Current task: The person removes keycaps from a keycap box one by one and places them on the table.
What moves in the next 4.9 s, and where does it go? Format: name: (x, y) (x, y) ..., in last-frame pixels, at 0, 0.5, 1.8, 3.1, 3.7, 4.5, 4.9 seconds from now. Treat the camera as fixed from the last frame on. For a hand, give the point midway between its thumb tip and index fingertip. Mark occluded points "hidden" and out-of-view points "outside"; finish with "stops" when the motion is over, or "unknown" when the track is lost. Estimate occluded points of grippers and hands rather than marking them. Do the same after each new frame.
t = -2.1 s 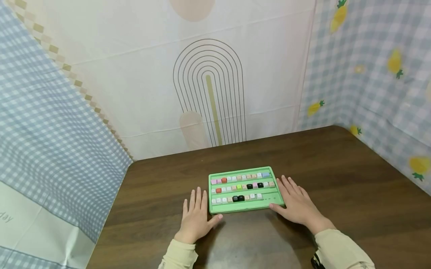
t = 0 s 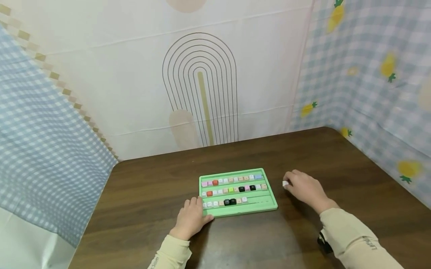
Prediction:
white keycap: (285, 183) (293, 189) stops
white keycap: (244, 200) (244, 200) (244, 200) (301, 190) stops
right hand: (285, 185) (294, 191) (244, 199) (302, 190) (290, 182) (239, 197) (239, 200)

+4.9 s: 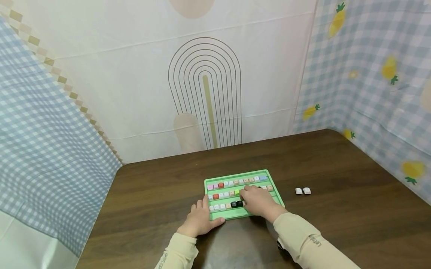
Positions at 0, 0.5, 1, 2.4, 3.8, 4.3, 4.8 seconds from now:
peach keycap: (244, 203) (245, 202) (270, 187) hidden (315, 193) stops
black keycap: (240, 204) (240, 204) (240, 204) (240, 204) (241, 202) (265, 188) (297, 196)
right hand: (245, 201) (246, 200) (271, 187) (299, 184) (241, 201) (264, 190) (296, 198)

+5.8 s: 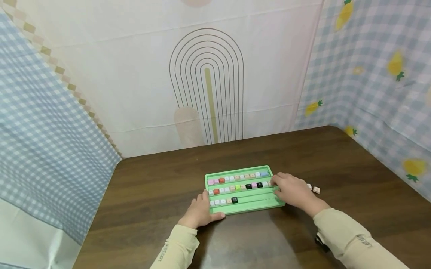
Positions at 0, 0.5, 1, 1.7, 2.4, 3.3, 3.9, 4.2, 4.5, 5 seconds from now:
black keycap: (235, 200) (235, 200) (234, 200) (241, 193) (300, 185) (307, 194) stops
right hand: (274, 189) (241, 197) (236, 198) (244, 192) (300, 187) (304, 190) (251, 191) (234, 197) (229, 198) (228, 197)

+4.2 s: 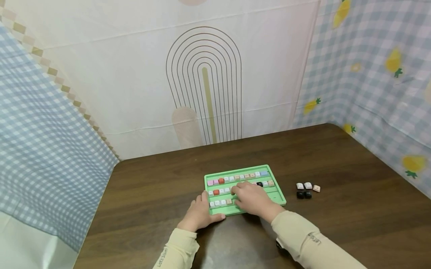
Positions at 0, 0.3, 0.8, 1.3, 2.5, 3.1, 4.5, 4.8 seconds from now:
peach keycap: (229, 201) (228, 201) (228, 201) (230, 199) (316, 195) stops
right hand: (235, 198) (230, 199) (228, 198) (232, 197) (315, 195) (314, 193) (224, 200) (224, 200)

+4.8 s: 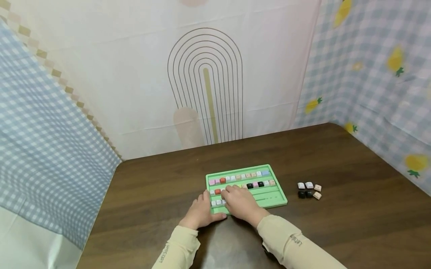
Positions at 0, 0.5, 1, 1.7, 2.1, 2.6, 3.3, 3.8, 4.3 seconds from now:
white keycap: (224, 202) (245, 189) (294, 191) (301, 203) stops
white keycap: (218, 203) (218, 203) (218, 203) (218, 203) (218, 203) (218, 203) (217, 203) (219, 201) (245, 186)
right hand: (225, 200) (246, 188) (294, 192) (300, 202) (276, 194) (226, 201) (219, 200) (220, 198) (245, 185)

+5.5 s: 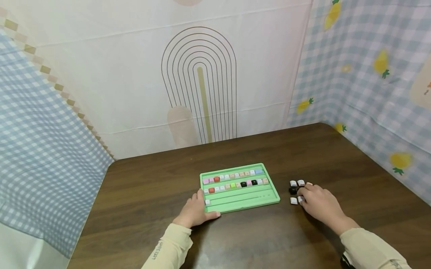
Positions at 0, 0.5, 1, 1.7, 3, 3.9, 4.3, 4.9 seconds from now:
white keycap: (207, 202) (207, 202) (207, 202) (208, 202) (275, 182) (307, 200) (307, 202) hidden
right hand: (301, 199) (292, 192) (246, 191) (209, 199) (276, 183) (308, 203) (298, 190) (263, 181)

